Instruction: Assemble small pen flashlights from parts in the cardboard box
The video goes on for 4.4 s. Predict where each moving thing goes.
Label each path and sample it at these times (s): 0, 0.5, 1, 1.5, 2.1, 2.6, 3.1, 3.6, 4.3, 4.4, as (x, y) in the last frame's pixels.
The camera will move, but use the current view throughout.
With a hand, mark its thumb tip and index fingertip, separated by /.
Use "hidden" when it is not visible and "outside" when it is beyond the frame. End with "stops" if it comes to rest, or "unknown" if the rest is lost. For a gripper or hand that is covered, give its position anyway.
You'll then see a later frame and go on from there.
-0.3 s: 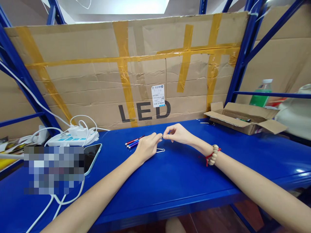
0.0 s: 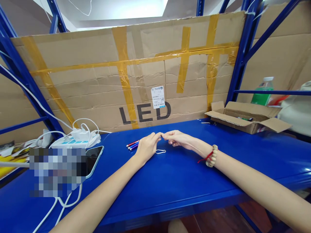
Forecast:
right hand: (161, 138)/(163, 141) (162, 133)/(162, 130) (163, 135)/(162, 134) (163, 135)/(163, 136) (160, 139)/(163, 139) (162, 141)/(164, 140) (161, 138)/(164, 139) (161, 140)/(167, 140) stops

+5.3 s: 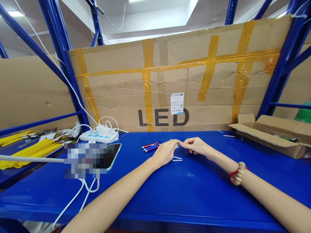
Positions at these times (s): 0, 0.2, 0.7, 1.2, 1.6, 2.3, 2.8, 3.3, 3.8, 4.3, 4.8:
pen flashlight barrel: (177, 144) (177, 144) (176, 144) (176, 144) (177, 144) (178, 142) (178, 143) (177, 144) (178, 143) (179, 144) (182, 149)
small silver end cap: hidden hidden (178, 143) (178, 143) (178, 143) (179, 142) (179, 142) (179, 143) (180, 144) (181, 143) (185, 149)
right hand: (177, 145)/(185, 149) (177, 144)/(184, 148) (178, 145)/(179, 145) (178, 145)/(179, 144) (179, 145)/(179, 144) (181, 143)/(181, 141) (181, 142)/(180, 142) (180, 142)/(180, 143) (180, 144)/(181, 143) (181, 145)/(183, 142) (183, 152)/(186, 149)

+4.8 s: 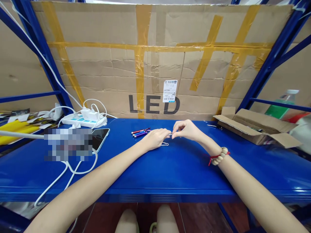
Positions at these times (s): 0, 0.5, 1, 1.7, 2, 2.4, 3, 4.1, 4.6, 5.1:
pen flashlight barrel: (169, 135) (167, 133) (165, 130) (166, 130) (167, 132) (167, 133) (167, 132) (162, 128) stops
small silver end cap: (172, 135) (169, 133) (169, 131) (169, 130) (170, 132) (169, 133) (169, 132) (188, 124) stops
left hand: (168, 135)/(170, 135) (165, 133)/(168, 132) (165, 130)/(168, 128) (166, 132)/(168, 133) (167, 134)/(168, 134) (166, 135)/(166, 134) (167, 134)/(169, 132) (165, 129)/(164, 130) stops
right hand: (170, 137)/(173, 135) (167, 135)/(171, 135) (165, 130)/(169, 131) (169, 130)/(170, 129) (169, 132)/(171, 132) (168, 133)/(170, 133) (169, 134)/(170, 135) (191, 110)/(188, 115) unknown

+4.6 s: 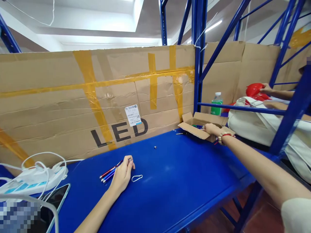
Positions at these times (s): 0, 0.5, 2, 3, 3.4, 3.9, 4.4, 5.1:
left hand: (132, 161)/(133, 162) (133, 161)/(133, 163) (140, 169)/(137, 165) (137, 166)/(135, 168) (137, 166)/(136, 168) (138, 166)/(136, 168) (138, 166)/(137, 166) (137, 165)/(135, 165)

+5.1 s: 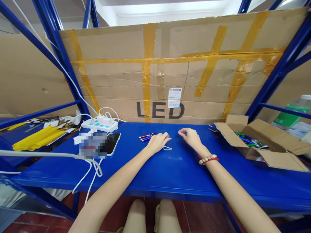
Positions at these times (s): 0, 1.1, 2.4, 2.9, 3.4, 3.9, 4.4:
right hand: (180, 133)/(178, 132) (172, 134)/(169, 127) (170, 134)/(172, 142) (172, 137)/(173, 137) (171, 138)/(173, 139) (170, 137)/(171, 139) (171, 136)/(170, 135)

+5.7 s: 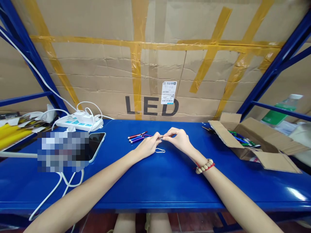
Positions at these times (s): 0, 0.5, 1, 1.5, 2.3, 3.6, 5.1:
right hand: (162, 137)/(163, 137) (162, 135)/(162, 135) (165, 135)/(165, 138) (164, 141)/(167, 142) (161, 136)/(163, 137) (163, 140)/(165, 142) (163, 141)/(165, 140)

